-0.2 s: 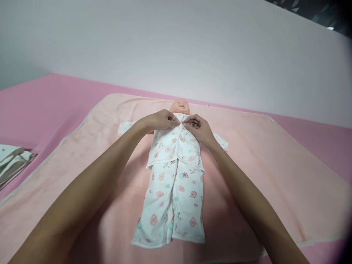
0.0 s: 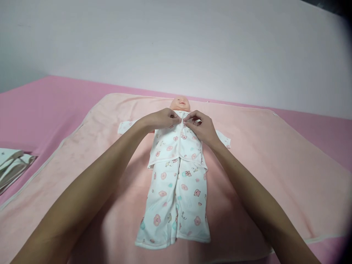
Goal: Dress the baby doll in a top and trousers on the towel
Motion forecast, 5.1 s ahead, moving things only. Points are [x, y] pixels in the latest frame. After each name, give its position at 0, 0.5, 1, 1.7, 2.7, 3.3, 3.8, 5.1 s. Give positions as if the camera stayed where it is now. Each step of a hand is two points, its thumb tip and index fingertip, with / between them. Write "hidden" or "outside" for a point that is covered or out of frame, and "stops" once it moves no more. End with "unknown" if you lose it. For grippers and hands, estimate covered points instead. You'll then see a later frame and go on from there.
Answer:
left hand: [181, 125]/[175, 127] [183, 122]/[182, 123] [184, 121]/[177, 125] [182, 124]/[178, 123] [180, 110]/[181, 111] [183, 115]/[180, 114] [181, 117]/[180, 117] [181, 117]/[178, 119]
right hand: [184, 123]/[187, 122] [184, 123]/[186, 122] [184, 122]/[184, 120] [181, 125]/[185, 125] [181, 111]/[185, 111] [182, 114]/[189, 112] [183, 116]/[187, 112] [182, 116]/[183, 113]

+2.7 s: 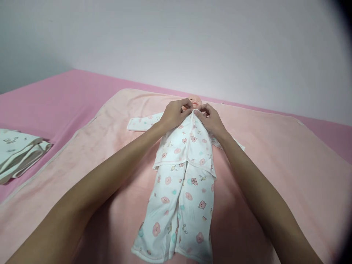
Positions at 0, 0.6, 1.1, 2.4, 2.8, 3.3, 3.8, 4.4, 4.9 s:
left hand: [192, 110]/[193, 111] [194, 116]/[192, 114] [192, 117]/[191, 117] [192, 117]/[188, 119] [193, 116]/[189, 114] [191, 114]/[189, 114] [164, 110]/[159, 108] [134, 115]/[127, 117] [144, 148]/[141, 138]
right hand: [193, 111]/[196, 112] [193, 115]/[201, 112] [194, 116]/[199, 113] [194, 116]/[194, 113] [194, 114]/[198, 114] [193, 117]/[195, 116] [223, 132]/[222, 119] [251, 139]/[250, 145] [217, 184]/[218, 170]

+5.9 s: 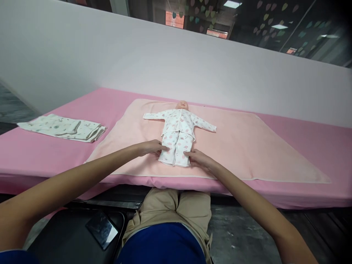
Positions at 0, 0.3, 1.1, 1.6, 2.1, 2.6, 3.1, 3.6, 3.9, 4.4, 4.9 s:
left hand: [173, 152]/[170, 152] [172, 154]/[170, 153] [156, 168]/[143, 172] [180, 115]/[177, 115] [178, 119]/[176, 122] [178, 119]/[178, 121] [180, 114]/[175, 115] [180, 114]/[174, 115] [181, 113]/[175, 115] [180, 110]/[174, 111] [181, 112]/[175, 111]
right hand: [181, 152]/[181, 153] [182, 151]/[183, 155] [194, 173]/[202, 177] [179, 119]/[183, 120] [178, 120]/[180, 122] [179, 120]/[182, 120] [179, 113]/[183, 116] [180, 115]/[182, 117] [179, 114]/[183, 116] [180, 110]/[182, 113] [180, 111]/[182, 112]

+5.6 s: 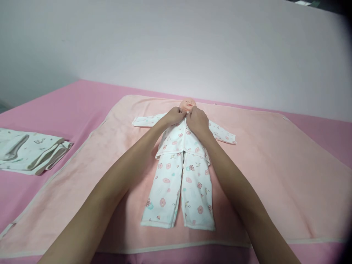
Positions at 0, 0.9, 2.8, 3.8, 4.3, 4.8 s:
white patterned baby top: [183, 135] [189, 134] [193, 133] hidden hidden hidden
white patterned baby trousers: [181, 188] [181, 188] [181, 188] [181, 168] [182, 184] [184, 194]
left hand: [187, 116]/[181, 119] [188, 112]/[186, 115] [170, 113]/[165, 115] [185, 120]/[179, 121] [180, 151]/[174, 140] [180, 172]/[174, 150]
right hand: [188, 115]/[188, 115] [189, 113]/[191, 113] [206, 117]/[206, 119] [203, 118]/[199, 118] [192, 154]/[198, 148] [194, 179]/[201, 154]

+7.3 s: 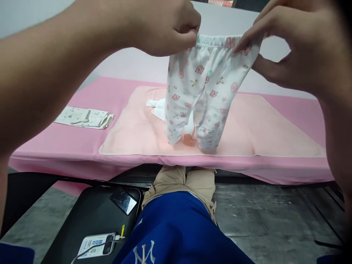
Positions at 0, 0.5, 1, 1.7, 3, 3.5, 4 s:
white patterned baby top: [159, 108] [159, 108] [159, 108] [159, 108] [159, 108] [159, 108] [167, 108]
white patterned baby trousers: [203, 88] [206, 107] [202, 104] [200, 102] [105, 115] [63, 140] [76, 146]
left hand: [189, 37]/[183, 47] [222, 67]/[222, 62] [225, 54]/[220, 62] [215, 50]/[215, 52] [39, 68]/[61, 94] [30, 118]/[18, 131] unknown
right hand: [244, 71]/[234, 44] [210, 68]/[219, 52] [205, 56]/[211, 34] [205, 77]/[211, 49] [133, 133]/[138, 131] [87, 149]/[98, 142] [150, 115]/[153, 113]

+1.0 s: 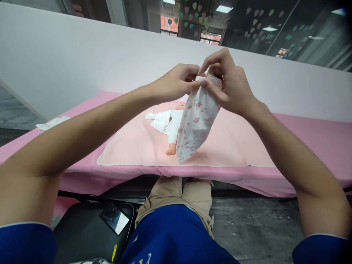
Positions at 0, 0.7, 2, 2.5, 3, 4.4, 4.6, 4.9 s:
white patterned baby top: [162, 121] [162, 121] [162, 121] [162, 121] [167, 121] [176, 123] stops
white patterned baby trousers: [197, 119] [196, 118] [108, 126] [61, 151] [73, 157] stops
baby doll: [175, 125] [175, 125] [175, 125] [175, 125] [175, 125] [187, 121] [180, 120] [181, 122]
left hand: [212, 86]/[210, 89] [205, 84]/[205, 83] [58, 87]/[71, 108] [34, 128]/[18, 141] unknown
right hand: [198, 87]/[202, 73] [199, 100]/[202, 80] [134, 144]/[138, 142] [87, 160]/[98, 152] [150, 127]/[153, 125] [183, 110]/[184, 107] [174, 113]/[173, 110] [189, 114]/[186, 112]

